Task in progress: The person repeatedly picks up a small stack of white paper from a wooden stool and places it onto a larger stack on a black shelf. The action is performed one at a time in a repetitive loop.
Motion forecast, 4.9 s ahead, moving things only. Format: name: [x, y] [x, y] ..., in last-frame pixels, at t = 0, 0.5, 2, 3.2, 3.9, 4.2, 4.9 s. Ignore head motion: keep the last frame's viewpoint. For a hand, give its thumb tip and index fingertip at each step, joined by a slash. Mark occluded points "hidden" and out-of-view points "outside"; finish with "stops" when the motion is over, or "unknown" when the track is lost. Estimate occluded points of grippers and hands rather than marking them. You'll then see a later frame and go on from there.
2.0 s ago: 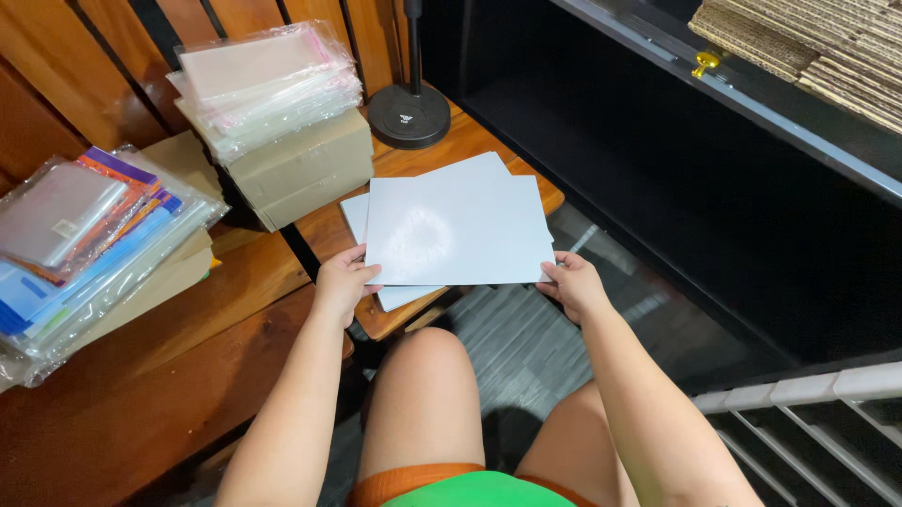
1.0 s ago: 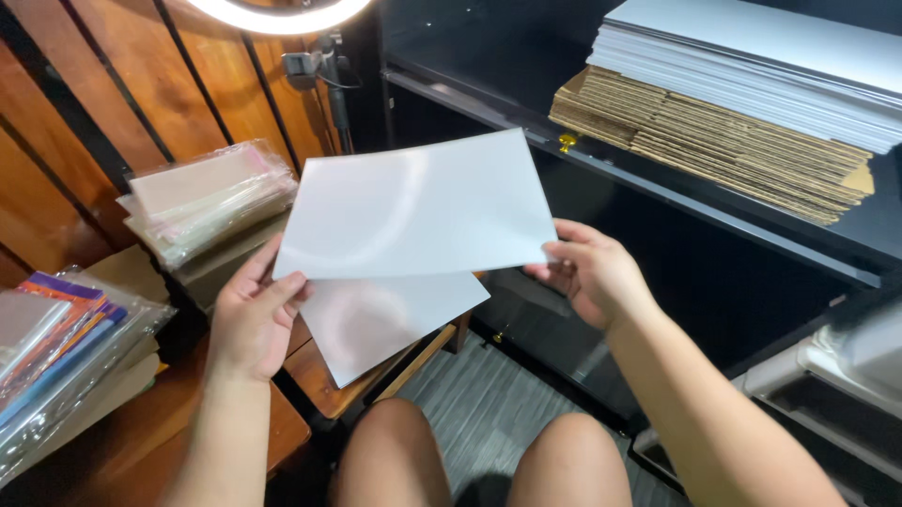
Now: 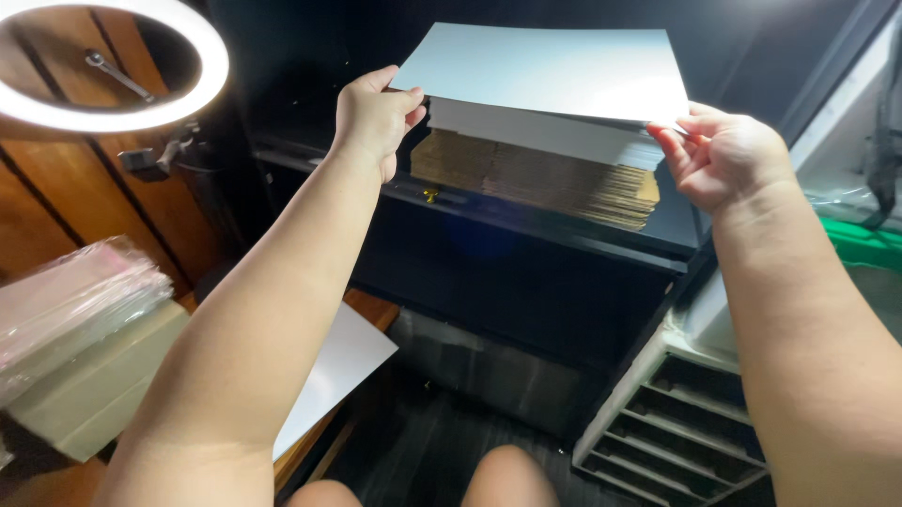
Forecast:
white glossy paper sheet: [543, 70] [565, 64] [557, 78] [553, 89] [544, 122] [544, 122] hidden
left hand: [420, 92]/[392, 69] [450, 86]/[427, 67] [452, 94]/[430, 79] [449, 93]/[432, 82] [296, 367]/[288, 353] [224, 445]/[218, 435] [221, 454]/[212, 445]
right hand: [685, 128]/[687, 105] [676, 111]/[679, 95] [667, 98]/[677, 89] [657, 122]/[683, 107] [493, 274]/[494, 264] [427, 329]/[425, 321] [314, 437]/[306, 407]

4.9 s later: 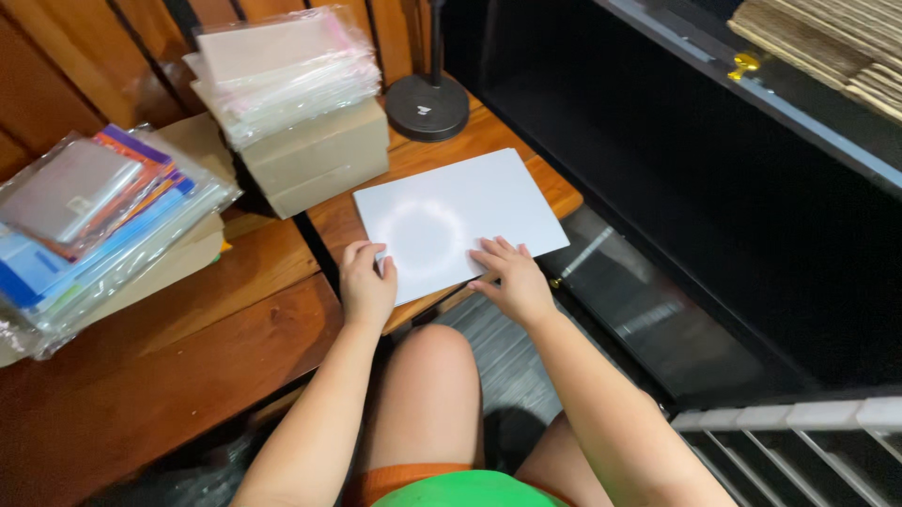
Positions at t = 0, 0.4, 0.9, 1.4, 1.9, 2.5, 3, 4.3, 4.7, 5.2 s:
left hand: [387, 260]/[382, 248] [387, 259]/[382, 245] [387, 259]/[369, 243] [389, 253]/[376, 243] [384, 239]/[372, 228] [399, 260]/[370, 241] [399, 258]/[372, 240] [397, 257]/[369, 240] [393, 262]/[369, 243] [384, 264]/[368, 243]
right hand: [468, 285]/[469, 254] [471, 280]/[473, 250] [471, 280]/[472, 251] [470, 279]/[472, 250] [466, 277]/[473, 249] [465, 283]/[473, 282] [444, 282]/[438, 285] [524, 256]/[523, 258] [571, 233]/[570, 232] [557, 226]/[560, 227]

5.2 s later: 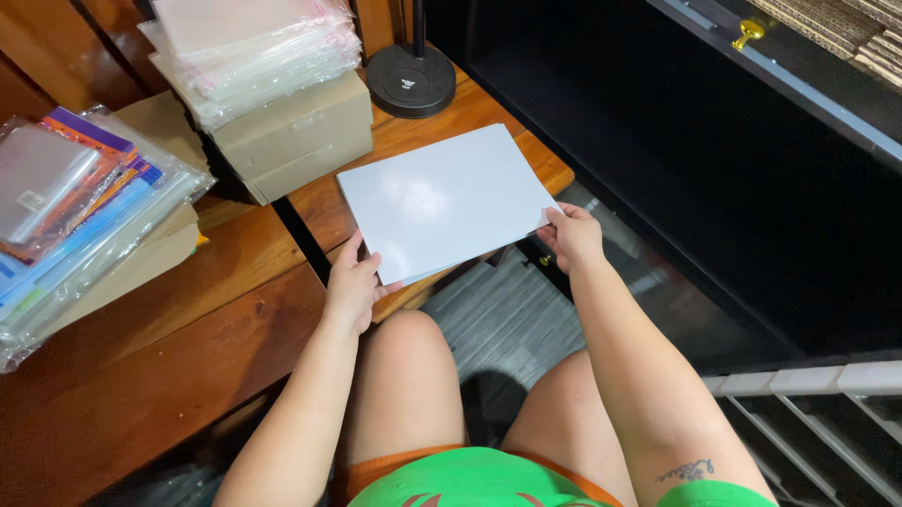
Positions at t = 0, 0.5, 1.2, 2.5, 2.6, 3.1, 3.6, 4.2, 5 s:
white glossy paper sheet: [448, 201] [447, 200] [456, 198] outside outside outside outside outside outside
left hand: [377, 251]/[358, 229] [373, 239]/[361, 219] [386, 246]/[360, 214] outside outside outside outside outside outside
right hand: [551, 205]/[553, 206] [554, 203]/[554, 202] [564, 198]/[564, 187] outside outside outside outside outside outside

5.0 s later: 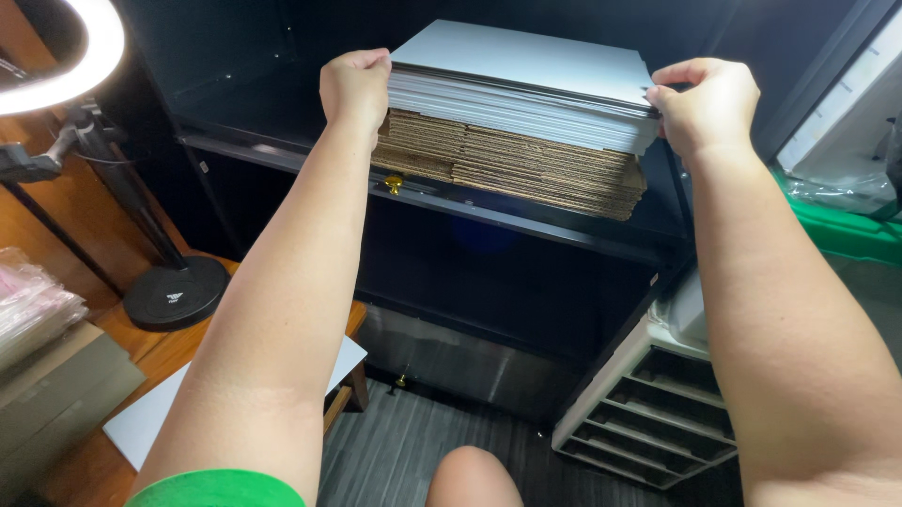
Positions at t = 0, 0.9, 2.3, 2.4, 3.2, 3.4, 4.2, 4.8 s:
white glossy paper sheet: [344, 359] [344, 359] [238, 392] [240, 392] [226, 394] [231, 394] [249, 391] [250, 391]
left hand: [385, 60]/[388, 51] [191, 444]/[190, 435] [174, 502]/[159, 502] [176, 506]/outside [166, 498]/[137, 482] [169, 497]/[140, 480] [165, 502]/[145, 488] [173, 489]/[138, 475]
right hand: [649, 91]/[651, 82] [360, 330]/[354, 324] [274, 443]/[268, 413] [274, 440]/[269, 412] [265, 455]/[271, 467] [256, 462]/[246, 468] [361, 341]/[365, 342] [353, 344]/[355, 342]

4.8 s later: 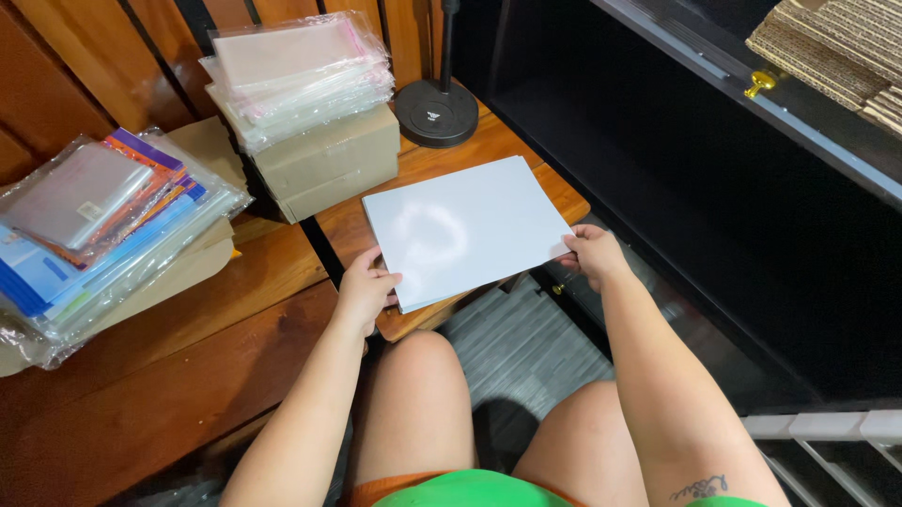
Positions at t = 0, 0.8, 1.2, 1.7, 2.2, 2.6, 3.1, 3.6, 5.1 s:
white glossy paper sheet: [468, 230] [507, 209] [619, 104] outside outside outside outside outside outside
left hand: [403, 274]/[380, 249] [404, 243]/[385, 212] [422, 143]/[412, 109] outside outside outside outside outside [456, 205]/[458, 190]
right hand: [565, 234]/[565, 234] [633, 237]/[631, 221] [821, 184]/[819, 156] outside outside outside outside outside [784, 232]/[789, 219]

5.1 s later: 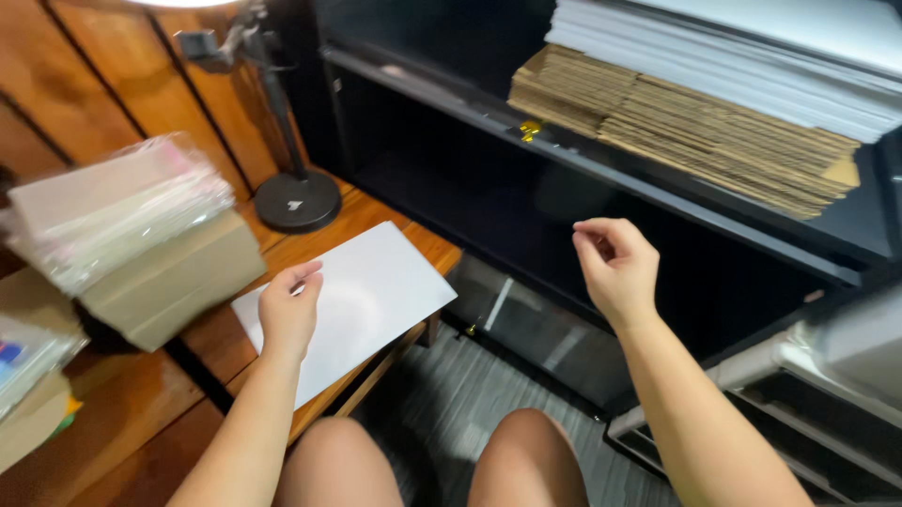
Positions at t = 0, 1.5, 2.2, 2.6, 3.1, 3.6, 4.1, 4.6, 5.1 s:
left hand: [317, 277]/[317, 264] [263, 315]/[238, 303] [266, 316]/[232, 299] [266, 308]/[236, 294] [252, 317]/[250, 307] [264, 335]/[253, 327] [265, 333]/[253, 327] [275, 349]/[243, 321] [282, 351]/[247, 326]
right hand: [579, 234]/[576, 224] [361, 355]/[366, 324] [363, 354]/[368, 324] [364, 354]/[367, 324] [364, 352]/[367, 322] [362, 353]/[367, 323] [361, 354]/[366, 323] [364, 353]/[370, 329] [346, 352]/[347, 364]

